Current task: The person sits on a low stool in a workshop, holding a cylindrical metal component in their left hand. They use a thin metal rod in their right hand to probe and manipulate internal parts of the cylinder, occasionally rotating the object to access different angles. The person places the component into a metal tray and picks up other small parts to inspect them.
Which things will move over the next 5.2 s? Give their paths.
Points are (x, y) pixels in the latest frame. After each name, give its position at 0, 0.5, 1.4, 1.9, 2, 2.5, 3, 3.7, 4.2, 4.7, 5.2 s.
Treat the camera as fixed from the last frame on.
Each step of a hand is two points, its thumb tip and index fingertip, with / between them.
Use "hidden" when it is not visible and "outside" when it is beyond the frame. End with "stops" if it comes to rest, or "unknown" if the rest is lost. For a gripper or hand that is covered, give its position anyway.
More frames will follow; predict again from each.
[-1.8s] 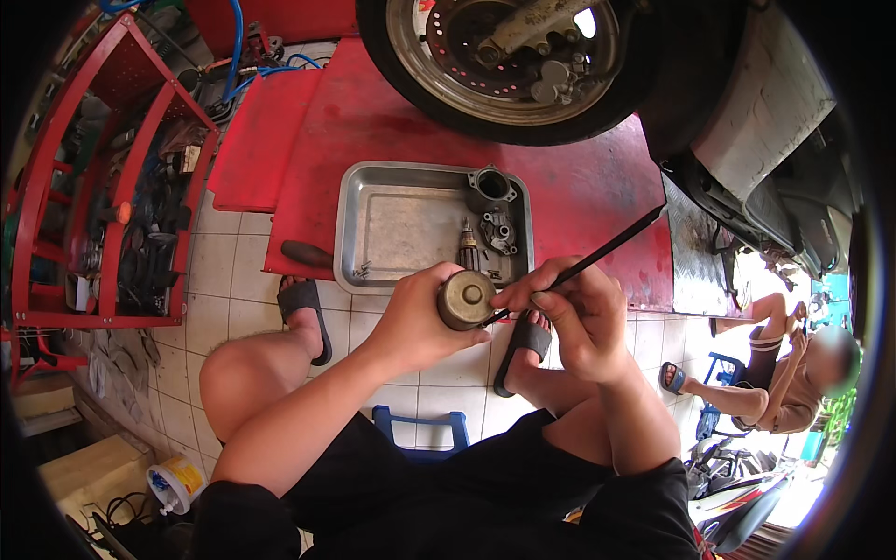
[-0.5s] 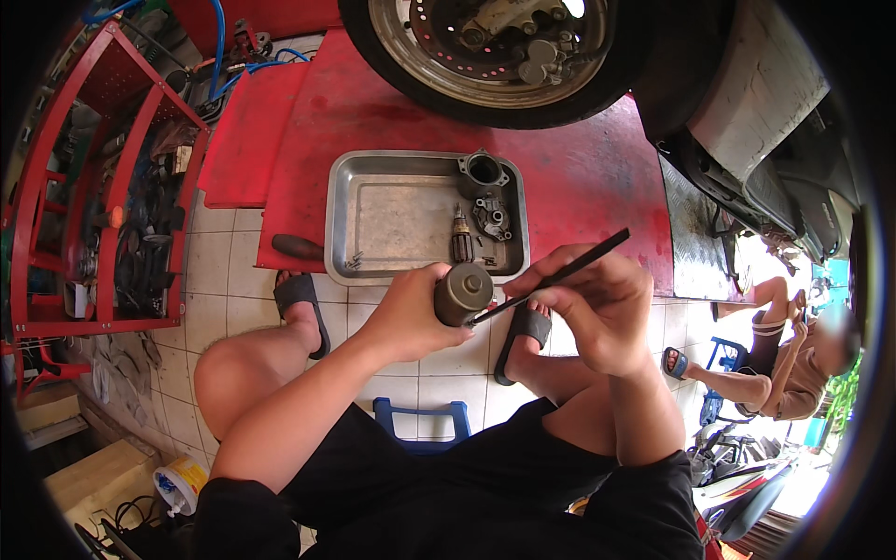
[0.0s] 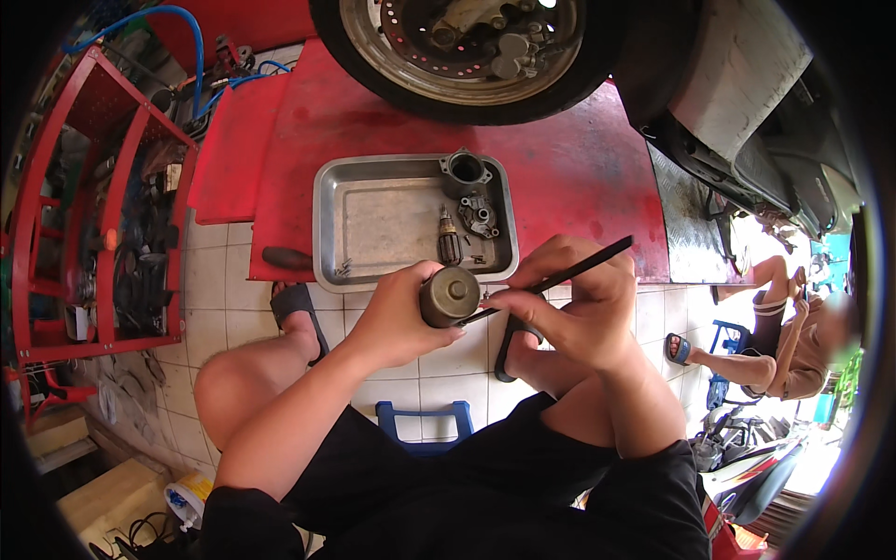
cylindrical metal starter motor: (449, 297) (447, 292) (450, 299) (454, 306) (455, 307) (454, 303) (250, 163) (267, 165) (285, 171) (261, 174) (281, 176)
thin black metal rod (screwdriver): (549, 281) (539, 263) (537, 284) (547, 292) (542, 288) (554, 281) (381, 259) (347, 249) (371, 245) (368, 227) (398, 202)
left hand: (461, 332)/(454, 289) (461, 329)/(452, 286) (462, 336)/(456, 290) (465, 344)/(458, 299) (469, 345)/(461, 298) (472, 340)/(462, 294) (315, 162)/(290, 139) (328, 175)/(301, 142) (343, 180)/(320, 142) (324, 172)/(298, 145) (309, 154)/(309, 138)
right hand: (516, 289)/(509, 263) (510, 290)/(504, 239) (511, 303)/(502, 250) (522, 305)/(512, 287) (528, 304)/(510, 285) (532, 301)/(523, 302) (390, 264)/(372, 253) (368, 259)/(356, 253) (390, 256)/(376, 246) (380, 240)/(382, 229) (399, 208)/(393, 199)

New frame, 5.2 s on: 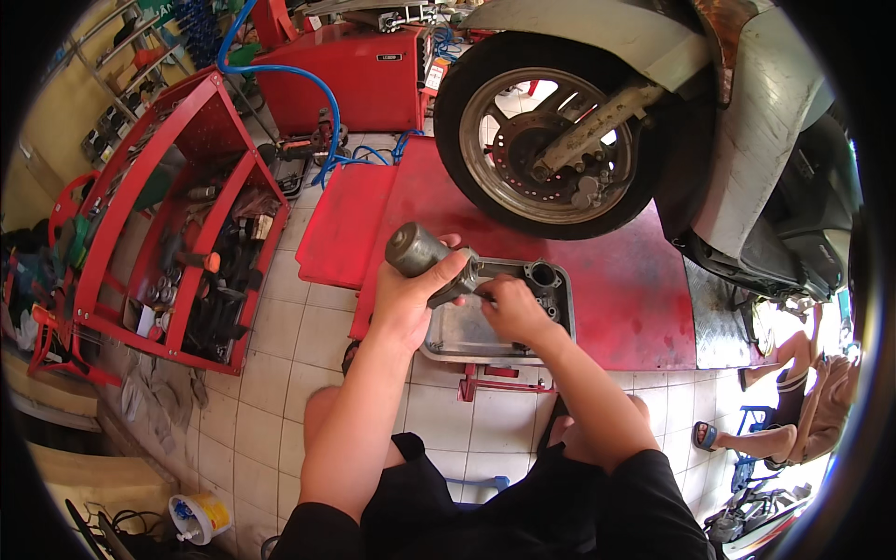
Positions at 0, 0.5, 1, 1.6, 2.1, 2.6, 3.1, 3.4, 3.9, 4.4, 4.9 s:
cylindrical metal starter motor: (430, 262) (496, 321) (539, 367) (527, 379) (514, 381) (510, 378) (508, 381) (500, 370) (509, 385) (512, 381) (517, 380)
thin black metal rod (screwdriver): (484, 295) (592, 290) (616, 349) (565, 376) (563, 372) (555, 362) (545, 361) (598, 323) (638, 354) (646, 359) (637, 369)
left hand: (460, 252)/(449, 238) (528, 369)/(527, 296) (561, 402)/(582, 342) (544, 410)/(565, 356) (531, 422)/(555, 362) (524, 424)/(543, 364) (520, 425)/(544, 367) (517, 408)/(532, 351) (512, 427)/(515, 368) (517, 424)/(521, 364) (526, 418)/(524, 362)
right hand: (486, 301)/(481, 293) (570, 301)/(567, 296) (576, 358)/(578, 346) (556, 372)/(553, 357) (541, 389)/(543, 364) (538, 391)/(537, 366) (532, 399)/(529, 362) (590, 336)/(575, 325) (630, 358)/(622, 357) (641, 362)/(633, 362) (620, 375)/(621, 364)

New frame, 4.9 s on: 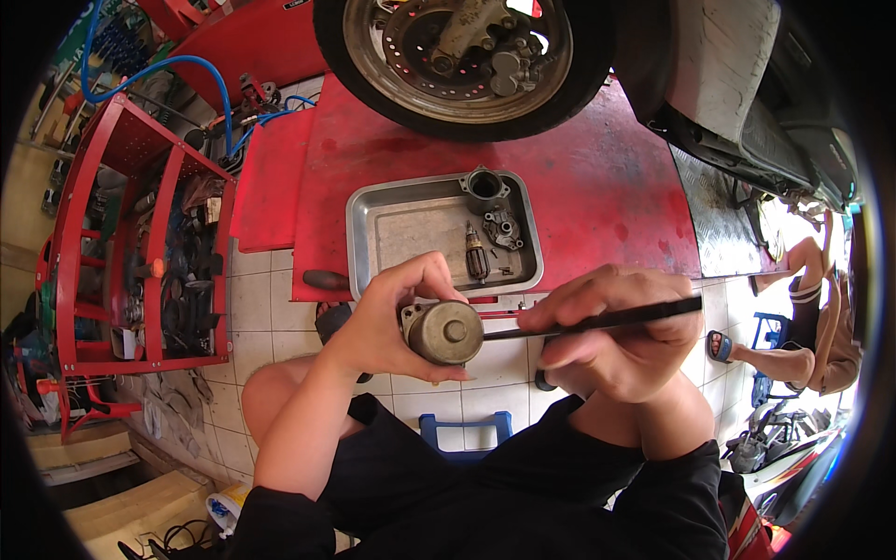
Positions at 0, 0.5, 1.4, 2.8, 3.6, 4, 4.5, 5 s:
cylindrical metal starter motor: (445, 332) (446, 332) (446, 333) (446, 331) (450, 329) (454, 326) (458, 327) (469, 328)
thin black metal rod (screwdriver): (594, 321) (587, 274) (569, 300) (558, 278) (580, 280) (542, 261) (535, 255) (526, 253)
left hand: (464, 378)/(452, 307) (466, 378)/(457, 307) (465, 378)/(460, 309) (460, 384)/(459, 308) (467, 376)/(460, 308) (474, 363)/(459, 304) (473, 363)/(466, 303) (461, 335)/(490, 293)
right hand: (564, 333)/(566, 314) (544, 296)/(543, 254) (521, 343)/(518, 304) (531, 317)/(533, 286) (539, 299)/(528, 241) (524, 292)/(519, 278) (506, 291)/(515, 274) (522, 281)/(500, 263)

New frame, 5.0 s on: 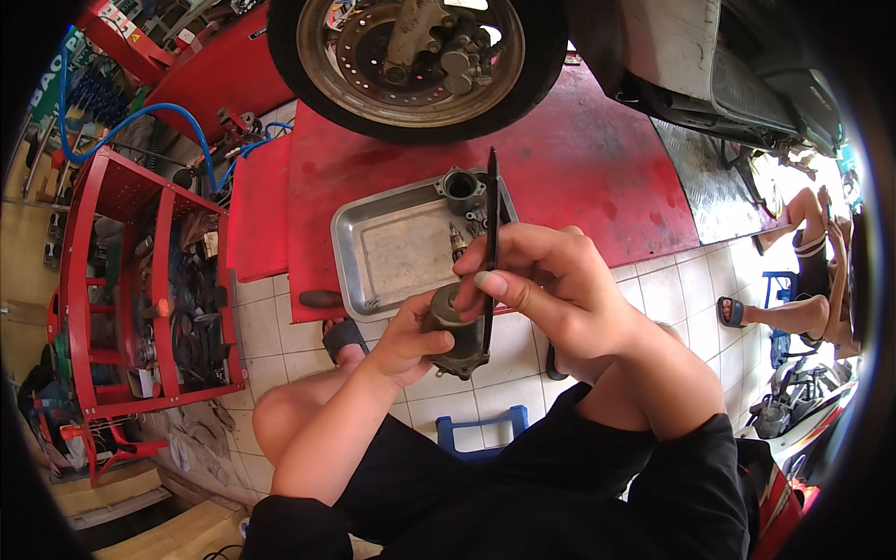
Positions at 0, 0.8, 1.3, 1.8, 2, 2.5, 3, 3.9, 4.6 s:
cylindrical metal starter motor: (456, 330) (454, 335) (442, 304) (400, 264) (415, 252) (419, 267) (373, 265) (400, 301) (297, 263)
thin black metal rod (screwdriver): (490, 252) (490, 259) (533, 199) (460, 268) (484, 249) (477, 285) (473, 265) (444, 291) (405, 280)
left hand: (446, 339)/(476, 293) (427, 323)/(473, 296) (409, 268)/(452, 267) (354, 240)/(393, 222) (350, 243)/(401, 223) (317, 254)/(427, 198) (349, 239)/(397, 221) (375, 266)/(410, 260) (253, 242)/(294, 239)
right hand: (489, 281)/(466, 265) (481, 297)/(466, 283) (534, 196)/(511, 184) (423, 325)/(446, 237) (432, 299)/(463, 232) (479, 279)/(434, 271) (436, 279)/(427, 250) (425, 326)/(405, 260) (401, 293)/(395, 278)

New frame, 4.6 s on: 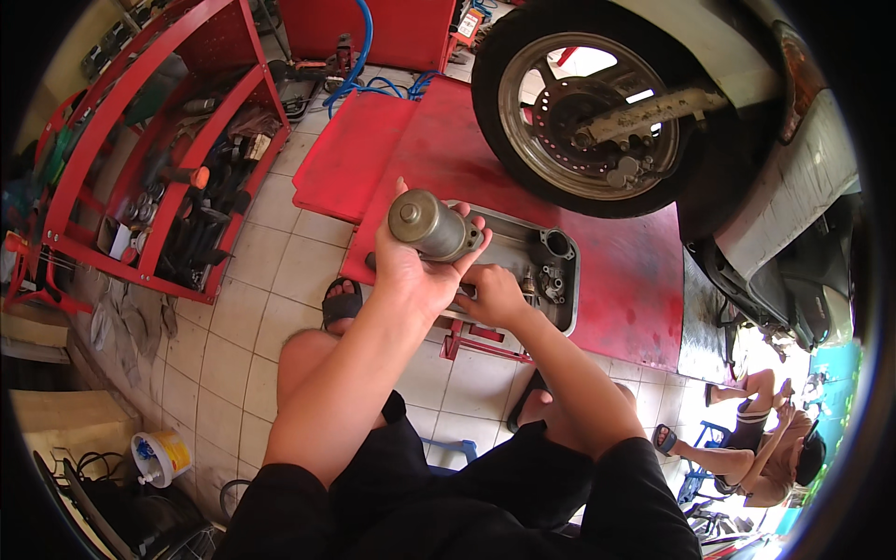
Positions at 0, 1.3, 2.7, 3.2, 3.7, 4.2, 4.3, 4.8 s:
cylindrical metal starter motor: (433, 228) (513, 306) (504, 299) (502, 301) (496, 300) (497, 300) (496, 299) (487, 297)
thin black metal rod (screwdriver): (463, 290) (577, 314) (546, 312) (545, 314) (540, 311) (538, 314) (538, 312) (611, 301)
left hand: (399, 182)/(443, 207) (477, 248)/(501, 265) (465, 262)/(494, 270) (464, 265)/(494, 272) (458, 264)/(488, 270) stops
right hand: (455, 299)/(454, 283) (539, 330)/(544, 316) (518, 330)/(533, 310) (514, 329)/(532, 318) (511, 329)/(527, 314) (509, 328)/(527, 320) (510, 329)/(526, 316) (609, 306)/(598, 302)

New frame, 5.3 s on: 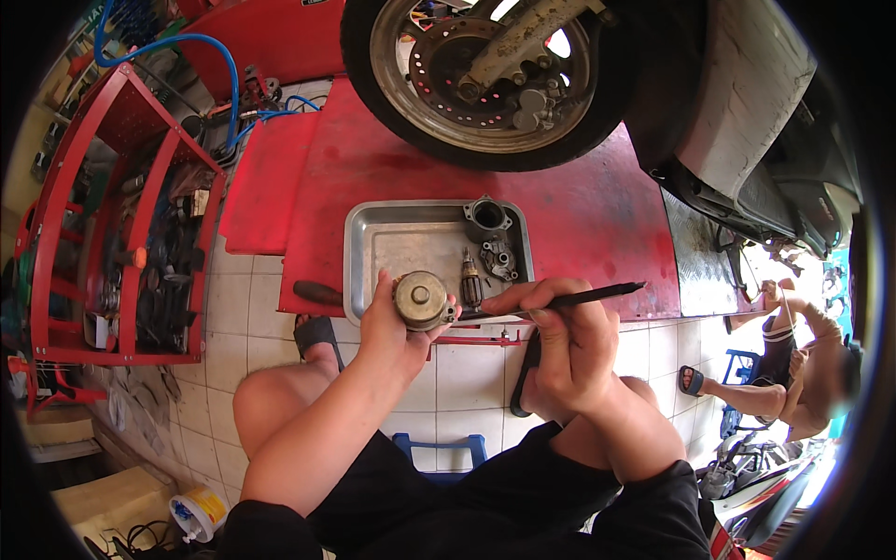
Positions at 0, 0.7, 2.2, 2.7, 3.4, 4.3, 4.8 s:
cylindrical metal starter motor: (423, 301) (430, 305) (441, 313) stops
thin black metal rod (screwdriver): (554, 301) (533, 315) (522, 312) (516, 323) (520, 324) (519, 300) (507, 310)
left hand: (381, 273)/(417, 273) (386, 276)/(418, 278) (398, 283)/(423, 287) stops
right hand: (543, 303)/(531, 296) (503, 321)/(507, 312) (498, 324)/(486, 292) (496, 345)/(488, 318) (495, 340)/(480, 298) (487, 324)/(481, 289) (483, 337)/(474, 301)

